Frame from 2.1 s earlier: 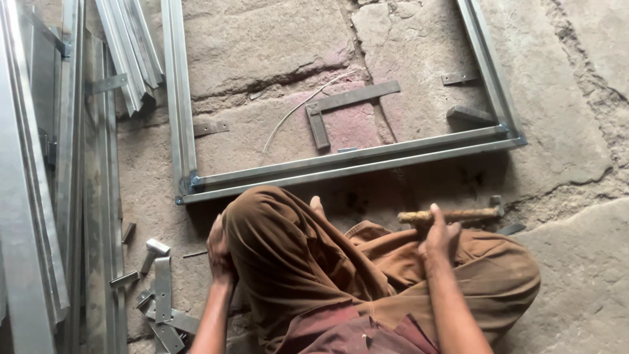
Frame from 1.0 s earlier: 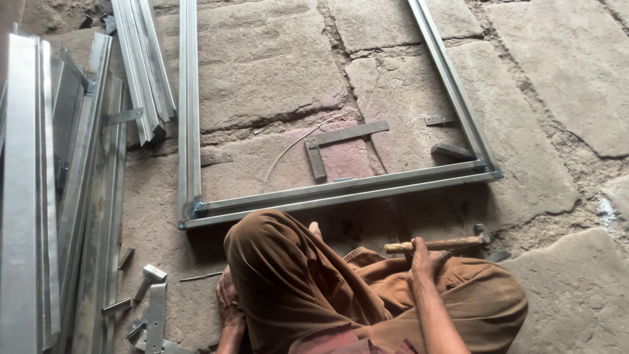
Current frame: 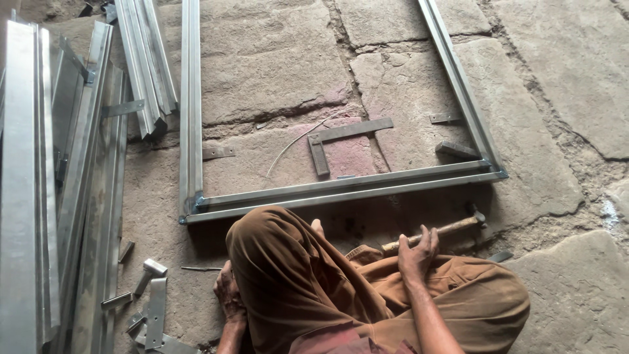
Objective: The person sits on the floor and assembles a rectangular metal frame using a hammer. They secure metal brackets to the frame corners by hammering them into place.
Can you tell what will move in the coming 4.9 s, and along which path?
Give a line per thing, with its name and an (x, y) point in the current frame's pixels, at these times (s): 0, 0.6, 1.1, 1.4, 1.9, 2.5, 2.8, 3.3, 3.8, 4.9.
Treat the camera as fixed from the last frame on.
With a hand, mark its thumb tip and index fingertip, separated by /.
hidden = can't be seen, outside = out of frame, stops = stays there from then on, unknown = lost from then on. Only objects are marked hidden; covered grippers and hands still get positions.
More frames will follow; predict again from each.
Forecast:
left hand: (248, 275)/(236, 262) (244, 272)/(236, 264) (243, 273)/(235, 264) (237, 271)/(230, 263) (168, 284)/(145, 271) (172, 289)/(155, 272) (169, 312)/(135, 309) (179, 318)/(137, 316) outside/(251, 341) unknown
right hand: (402, 236)/(423, 226) (401, 237)/(418, 226) (400, 238)/(416, 227) (400, 238)/(415, 228) (399, 237)/(413, 227) (398, 238)/(410, 228) (398, 237)/(409, 227) (402, 233)/(412, 227) (406, 227)/(414, 220) outside

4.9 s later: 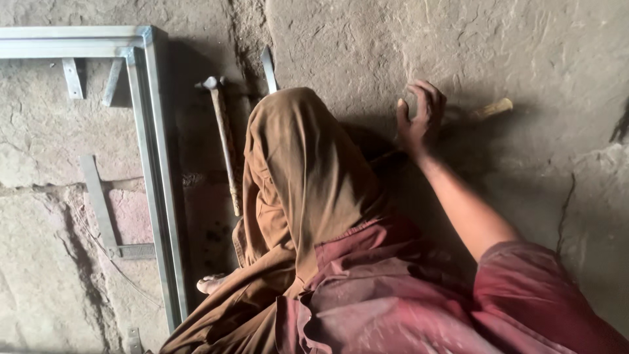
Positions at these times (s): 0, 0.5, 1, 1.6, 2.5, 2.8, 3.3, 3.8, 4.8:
hammer with wooden handle: (225, 146) (225, 146) (225, 146) (225, 146) (225, 146) (225, 146) (218, 138) (208, 115) (210, 129)
right hand: (404, 103)/(411, 89) (398, 105)/(405, 94) (368, 49)/(366, 38) (237, 110)/(236, 93) (240, 96)/(239, 72) (212, 132)/(203, 98) (209, 151)/(210, 130) (191, 111)/(194, 99) (202, 151)/(206, 140)

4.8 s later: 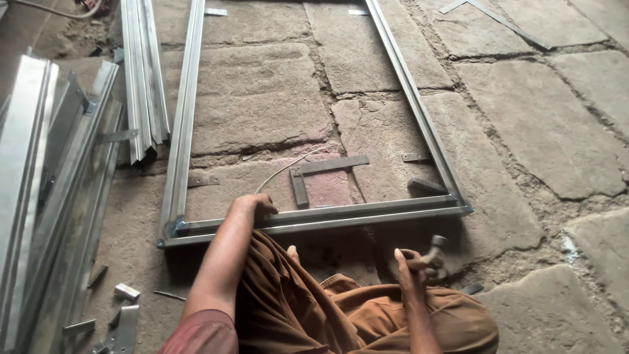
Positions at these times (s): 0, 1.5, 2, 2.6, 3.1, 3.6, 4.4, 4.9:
hammer with wooden handle: (425, 262) (440, 247) (454, 235) hidden hidden hidden hidden hidden
left hand: (280, 217)/(273, 210) (308, 223)/(303, 210) (222, 232)/(219, 225) (227, 344)/(223, 336) outside outside (138, 347)/(110, 343) (259, 242)/(257, 220)
right hand: (399, 252)/(402, 252) (401, 249)/(404, 252) (425, 243)/(424, 256) (417, 225)/(416, 229) (396, 219)/(413, 222) (398, 221)/(405, 219) (386, 211)/(388, 207) (411, 213)/(411, 209)

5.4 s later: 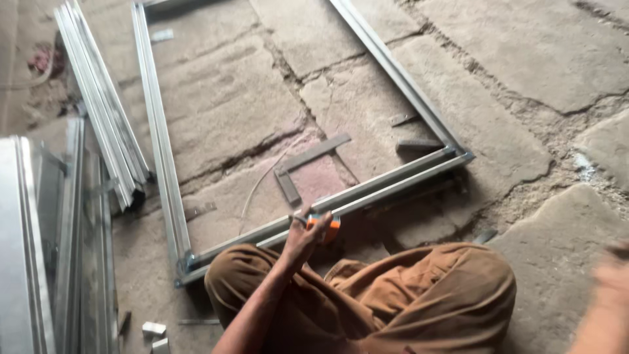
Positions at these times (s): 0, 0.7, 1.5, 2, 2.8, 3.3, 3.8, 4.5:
orange tape measure: (324, 226) (343, 211) (331, 248) (320, 250) (313, 249) (324, 258) (221, 229) (161, 296)
left hand: (328, 215)/(324, 216) (312, 209)/(312, 211) (338, 254)/(340, 222) (336, 249)/(337, 231) (327, 245)/(323, 243) (341, 257)/(337, 256) (240, 224)/(238, 222) (170, 284)/(175, 293)
right hand: (582, 231)/(610, 223) (332, 222)/(347, 201) (342, 243)/(340, 234) (503, 180)/(501, 187) (394, 218)/(392, 222) (543, 218)/(532, 223) (475, 137)/(470, 150) (318, 188)/(316, 189)

